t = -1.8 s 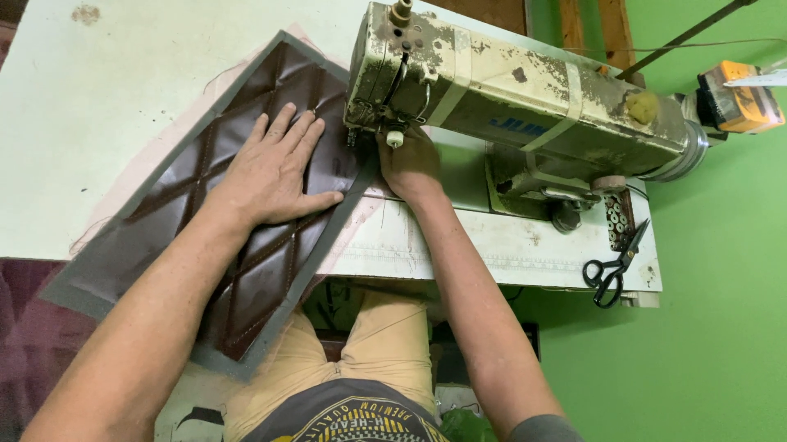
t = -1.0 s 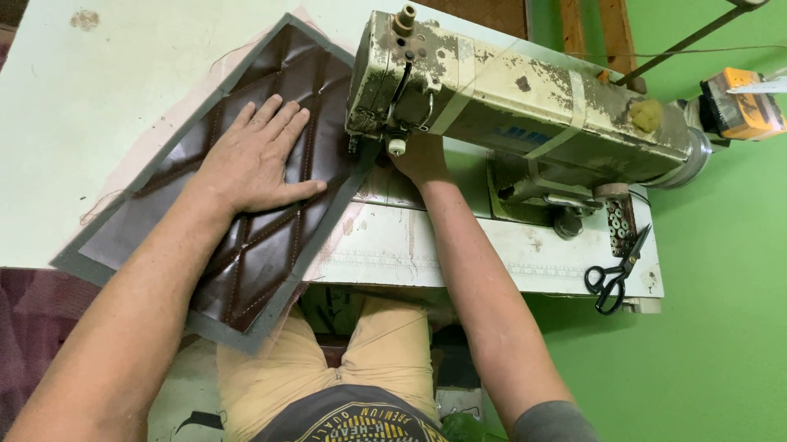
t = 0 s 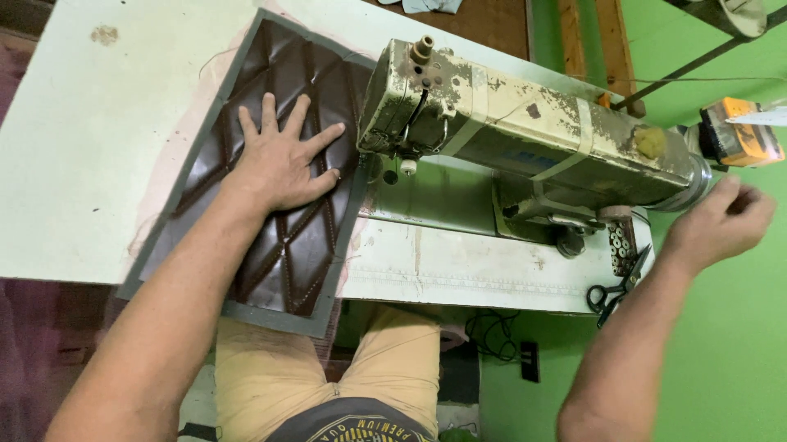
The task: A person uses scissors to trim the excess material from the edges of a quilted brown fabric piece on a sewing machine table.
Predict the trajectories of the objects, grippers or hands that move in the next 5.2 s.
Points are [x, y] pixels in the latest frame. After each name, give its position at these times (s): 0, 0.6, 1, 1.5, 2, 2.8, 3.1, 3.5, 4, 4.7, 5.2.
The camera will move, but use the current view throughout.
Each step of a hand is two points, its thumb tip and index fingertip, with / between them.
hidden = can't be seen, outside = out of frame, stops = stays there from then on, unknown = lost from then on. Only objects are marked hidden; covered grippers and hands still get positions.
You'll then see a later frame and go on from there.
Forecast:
quilted brown fabric panel: [264, 174] [278, 178] [275, 178] [273, 180] [262, 178] [166, 234] [158, 236] [148, 234] [158, 245] [230, 278] [269, 301]
black scissors: [621, 287] [621, 287] [621, 287] [621, 287] [621, 287] [621, 287] [630, 287] [633, 307] [337, 300] [551, 297] [618, 266]
left hand: [342, 175]/[341, 123] [347, 175]/[331, 124] [346, 174]/[328, 125] [342, 174]/[323, 125] [334, 169]/[314, 121] [245, 227]/[220, 172] [264, 239]/[243, 221] [270, 244]/[244, 236] [267, 246]/[258, 250] [298, 244]/[280, 180] [315, 244]/[301, 178]
right hand: [736, 181]/[733, 188] [710, 165]/[686, 175] [707, 161]/[684, 170] [712, 172]/[696, 192] [705, 155]/[698, 174] [681, 214]/[672, 217] [596, 298]/[620, 301] [607, 331]/[623, 311] [349, 322]/[345, 299] [529, 311]/[547, 298] [608, 288]/[617, 288]

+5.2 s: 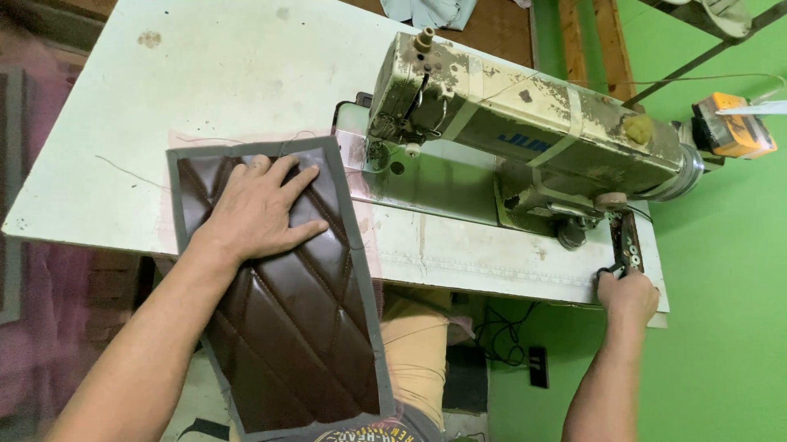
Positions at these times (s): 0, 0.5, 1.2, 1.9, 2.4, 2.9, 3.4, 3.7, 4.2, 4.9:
quilted brown fabric panel: [283, 276] [290, 294] [338, 293] [344, 280] [339, 273] [338, 272] [342, 255] [347, 239] [351, 218] [357, 189]
left hand: [325, 225]/[315, 166] [341, 252]/[332, 192] [390, 222]/[367, 168] [378, 207]/[362, 162] [376, 205]/[360, 158] [370, 219]/[357, 168] [367, 219]/[348, 165] [366, 209]/[350, 157] [354, 209]/[357, 172] [358, 224]/[352, 185]
right hand: [610, 281]/[620, 282] [412, 244]/[420, 223] [379, 174]/[377, 172] [384, 182]/[371, 163] [383, 180]/[373, 167] [398, 235]/[393, 207] [403, 217]/[393, 192] [403, 206]/[393, 182] [397, 211]/[395, 183] [390, 224]/[400, 193]

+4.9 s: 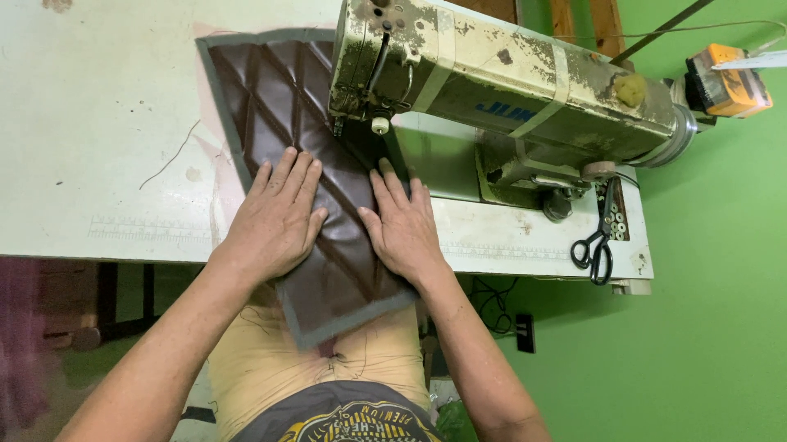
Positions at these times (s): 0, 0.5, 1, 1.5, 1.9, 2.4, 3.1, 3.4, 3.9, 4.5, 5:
quilted brown fabric panel: [322, 172] [327, 138] [328, 108] [321, 81] [318, 62] [313, 42] [315, 27] [313, 28] [149, 198] [205, 246] [198, 243]
left hand: [326, 212]/[317, 167] [325, 213]/[314, 167] [321, 196]/[310, 151] [321, 168]/[309, 125] [321, 151]/[307, 105] [324, 131]/[307, 83] [302, 100]/[307, 60] [296, 80]/[305, 53] [283, 168]/[267, 172] [306, 189]/[318, 142] [313, 182]/[322, 141]
right hand: [361, 210]/[372, 173] [362, 208]/[374, 172] [369, 195]/[374, 164] [372, 173]/[388, 197] [377, 144]/[384, 132] [379, 133]/[392, 139] [394, 128]/[398, 141] [414, 167]/[415, 143] [395, 164]/[395, 157] [362, 155]/[355, 152] [366, 162]/[345, 138]

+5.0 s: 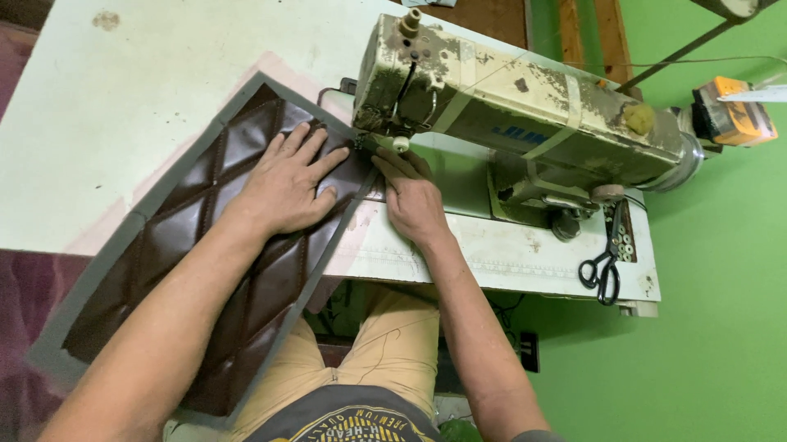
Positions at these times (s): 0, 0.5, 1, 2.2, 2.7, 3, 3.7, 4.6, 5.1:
quilted brown fabric panel: [224, 248] [226, 240] [222, 230] [233, 194] [258, 201] [273, 211] [232, 204] [155, 249] [154, 251]
left hand: [333, 194]/[343, 155] [331, 195]/[340, 153] [337, 190]/[339, 142] [342, 150]/[339, 101] [333, 122]/[316, 71] [352, 142]/[339, 102] [307, 134]/[288, 96] [239, 179]/[220, 137] [265, 206]/[235, 163]
right hand: [387, 177]/[367, 154] [387, 176]/[370, 153] [386, 173]/[372, 150] [398, 146]/[399, 152] [736, 178]/[702, 183] [687, 122]/[679, 138] [697, 169]/[678, 183] [643, 217]/[648, 225] [695, 161]/[684, 162]

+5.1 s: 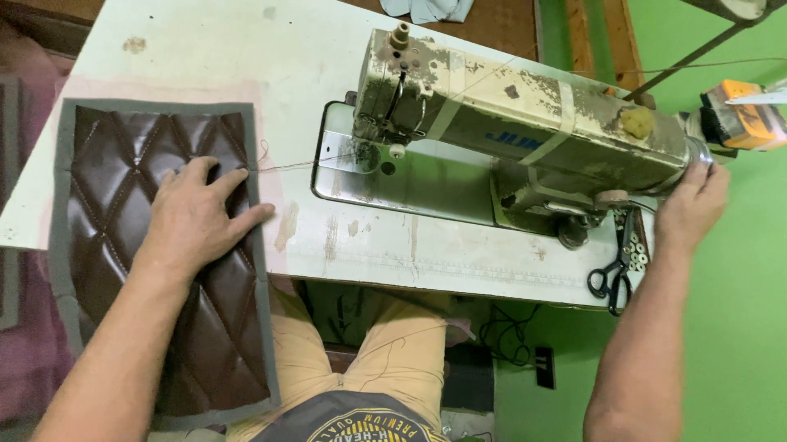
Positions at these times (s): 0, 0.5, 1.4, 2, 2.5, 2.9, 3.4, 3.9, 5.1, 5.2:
quilted brown fabric panel: [164, 252] [154, 251] [151, 247] [151, 248] [171, 162] [174, 155] [164, 157] [167, 170] [177, 178] [178, 177]
black scissors: [617, 265] [622, 261] [570, 314] [302, 255] [361, 279] [383, 336] [354, 360] [333, 306] stops
left hand: [268, 211]/[241, 171] [264, 214]/[231, 190] [247, 209]/[240, 210] [253, 217]/[248, 220] [236, 83]/[240, 72] [286, 316]/[293, 264] [268, 260]/[285, 252] [278, 273]/[295, 261] [301, 283]/[297, 241] [279, 275]/[297, 243]
right hand: [703, 165]/[693, 167] [614, 266]/[631, 276] [558, 338]/[566, 300] [299, 271]/[300, 267] [369, 312]/[361, 289] [402, 372]/[384, 347] [368, 401]/[352, 371] [339, 343]/[335, 321] stops

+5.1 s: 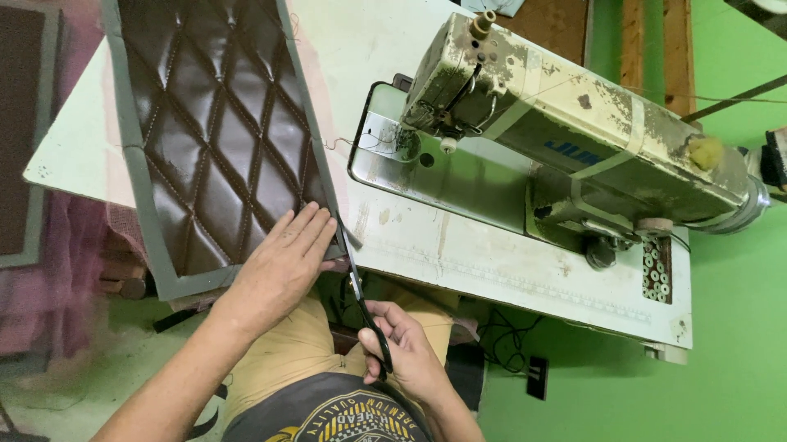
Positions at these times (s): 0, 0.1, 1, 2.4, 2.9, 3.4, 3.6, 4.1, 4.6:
quilted brown fabric panel: [224, 141] [226, 141] [233, 163] [241, 194] [243, 216] [246, 227] [249, 238] [249, 253] [247, 257]
black scissors: [359, 295] [360, 295] [354, 274] [352, 255] [349, 242] [350, 230] [348, 221] [346, 203] [342, 189]
left hand: [331, 266]/[333, 223] [311, 255]/[333, 225] [316, 287]/[343, 257] [326, 337]/[352, 308] [330, 366]/[353, 334] [332, 384]/[355, 354] [327, 397]/[354, 367] [329, 418]/[348, 390] [329, 417]/[340, 406]
right hand: [359, 334]/[355, 308] [360, 335]/[355, 310] [354, 306]/[350, 293] [348, 282]/[348, 271] [344, 263]/[343, 253] [340, 246]/[340, 241] [338, 231]/[339, 230] [337, 213]/[342, 218] [329, 197]/[335, 197]

